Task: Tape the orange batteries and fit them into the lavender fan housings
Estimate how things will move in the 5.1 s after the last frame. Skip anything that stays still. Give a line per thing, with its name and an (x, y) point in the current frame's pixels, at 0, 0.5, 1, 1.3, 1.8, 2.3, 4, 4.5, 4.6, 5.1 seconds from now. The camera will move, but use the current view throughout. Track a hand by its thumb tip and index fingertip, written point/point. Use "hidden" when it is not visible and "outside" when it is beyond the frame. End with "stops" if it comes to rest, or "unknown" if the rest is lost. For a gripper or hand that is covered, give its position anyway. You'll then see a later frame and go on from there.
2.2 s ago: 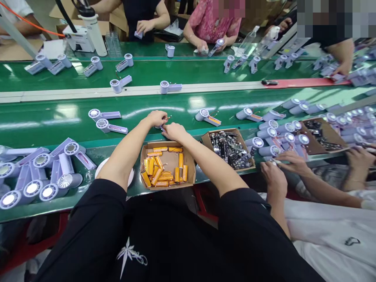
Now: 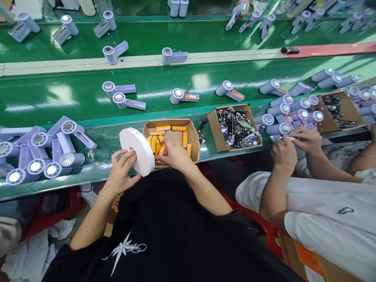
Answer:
white tape roll: (137, 151) (139, 153) (138, 156) (143, 168) (116, 154) (116, 154) (116, 154) (115, 154) (117, 157) (107, 173)
lavender fan housing: (126, 102) (126, 102) (126, 102) (126, 102) (126, 102) (147, 100) (169, 96) stops
orange battery: (162, 150) (177, 149) (164, 151) (180, 141) (197, 145) (187, 114) (178, 98) stops
left hand: (138, 167)/(140, 156) (135, 169)/(142, 158) (132, 171)/(144, 160) (137, 181)/(147, 168) (138, 127)/(140, 121) (145, 108)/(147, 106) (141, 113)/(142, 105) (120, 168)/(120, 157) (121, 174)/(119, 158) (116, 190)/(111, 174)
right hand: (157, 158)/(162, 144) (170, 155)/(169, 142) (159, 158)/(154, 144) (183, 134)/(181, 121) (190, 151)/(187, 137) (179, 118)/(182, 110) (244, 68)/(246, 62) unknown

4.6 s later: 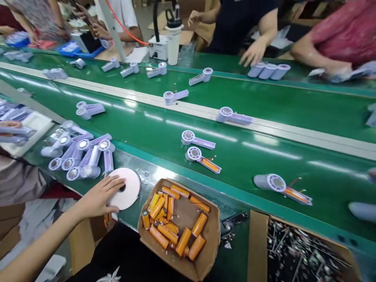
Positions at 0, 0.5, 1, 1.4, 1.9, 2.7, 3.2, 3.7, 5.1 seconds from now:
white tape roll: (122, 188) (101, 205) (83, 191) (126, 196) (128, 205) (116, 203) (114, 205) (114, 205) (115, 192)
lavender fan housing: (195, 139) (195, 139) (195, 139) (195, 139) (195, 139) (195, 139) (195, 139) (188, 145) (145, 250)
lavender fan housing: hidden (127, 172) (117, 179) stops
orange battery: hidden hidden hidden (152, 198) outside hidden hidden hidden outside
left hand: (116, 205)/(125, 187) (101, 221)/(106, 204) (104, 207)/(96, 193) (125, 205)/(127, 198) (121, 212)/(132, 207) (112, 221)/(122, 208) (203, 162)/(213, 154) (183, 147)/(185, 146) (105, 208)/(115, 197)

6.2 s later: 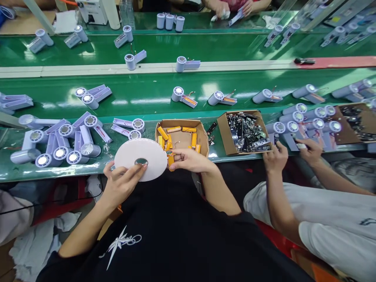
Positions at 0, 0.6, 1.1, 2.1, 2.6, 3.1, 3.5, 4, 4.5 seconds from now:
white tape roll: (141, 161) (129, 161) stops
lavender fan housing: (129, 134) (129, 134) (129, 134) (135, 143) (132, 141) (128, 143) (123, 134) (167, 100) (171, 102)
orange battery: (171, 161) (177, 140) (172, 149) (191, 154) (192, 150) (195, 148) (193, 147) (198, 133) (177, 100)
left hand: (136, 171)/(148, 164) (137, 161)/(133, 149) (162, 148)/(165, 148) (130, 130)/(125, 133) (143, 142)/(132, 142) (139, 140)/(126, 139) (134, 139)/(123, 135) (158, 108)/(165, 107) (172, 98)/(170, 102)
right hand: (165, 170)/(167, 162) (174, 143)/(175, 136) (168, 155)/(169, 142) (187, 156)/(190, 143) (190, 153)/(192, 141) (190, 151)/(194, 141) (190, 152)/(192, 143) (195, 140)/(195, 129) (174, 105)/(172, 96)

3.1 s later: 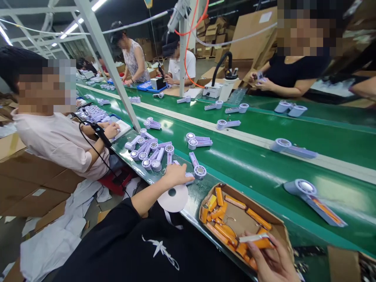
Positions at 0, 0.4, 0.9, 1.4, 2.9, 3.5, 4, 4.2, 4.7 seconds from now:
white tape roll: (173, 194) (173, 194) (173, 194) (173, 194) (170, 180) (192, 179) (204, 184) (205, 185) (181, 184)
lavender fan housing: (184, 175) (186, 168) (244, 166) (248, 170) (287, 184) stops
orange battery: (256, 241) (256, 236) (277, 225) (260, 170) (302, 193) stops
orange battery: hidden hidden hidden hidden (234, 207) (221, 215) (229, 214) (236, 212) (301, 225)
left hand: (193, 179)/(183, 171) (190, 176)/(183, 166) (228, 165)/(237, 169) (250, 166)/(246, 168) (161, 192)/(172, 183) (175, 190)/(191, 185) (184, 190)/(202, 190) (189, 199)/(205, 193) (189, 181)/(194, 171)
right hand: (245, 239)/(258, 233) (243, 239)/(254, 232) (260, 231)/(269, 220) (250, 175)/(252, 165) (222, 208)/(230, 198) (209, 218)/(215, 202) (216, 215)/(223, 203) (218, 211)/(228, 198) (297, 224)/(348, 224)

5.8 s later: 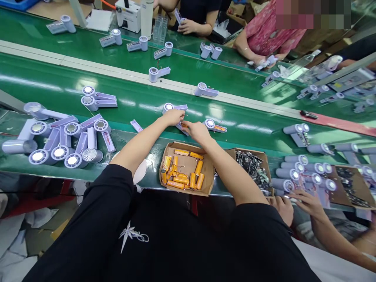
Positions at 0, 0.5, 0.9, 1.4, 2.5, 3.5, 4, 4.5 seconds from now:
white tape roll: (138, 171) (138, 171) (128, 168) (100, 150) (149, 174) (128, 166) stops
lavender fan housing: (178, 124) (184, 126) (253, 143) stops
lavender fan housing: (173, 108) (173, 108) (173, 108) (173, 108) (173, 108) (177, 112) (170, 118) (174, 118)
orange battery: (183, 125) (259, 150) stops
orange battery: hidden hidden hidden (168, 165) (182, 171) (240, 172) (177, 116) (180, 124)
left hand: (181, 119)/(182, 119) (185, 119)/(188, 117) (121, 183)/(131, 171) (114, 168)/(112, 159) (147, 189)/(153, 178) (166, 118)/(172, 116) (169, 114)/(169, 114) (167, 129)/(171, 121)
right hand: (181, 129)/(181, 123) (199, 116)/(196, 117) (198, 204)/(192, 204) (163, 174)/(160, 161) (169, 171)/(171, 155) (229, 171)/(238, 168) (174, 121)/(174, 115) (179, 134)/(175, 130)

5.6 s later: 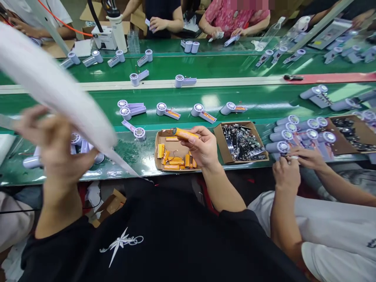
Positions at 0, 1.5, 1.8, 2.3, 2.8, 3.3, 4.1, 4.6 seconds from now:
lavender fan housing: (130, 112) (130, 112) (146, 108) (148, 118) (151, 118) (155, 117) (162, 117) (162, 117)
orange battery: (186, 135) (217, 143) (217, 141) (155, 117) (155, 119) (160, 119) (169, 120) (169, 120)
right hand: (185, 139)/(189, 135) (213, 142)/(224, 131) (212, 141)/(225, 130) (154, 119)/(151, 113) (157, 121)/(152, 117) (158, 123)/(158, 119) (141, 184)/(145, 189) (163, 187)/(162, 183)

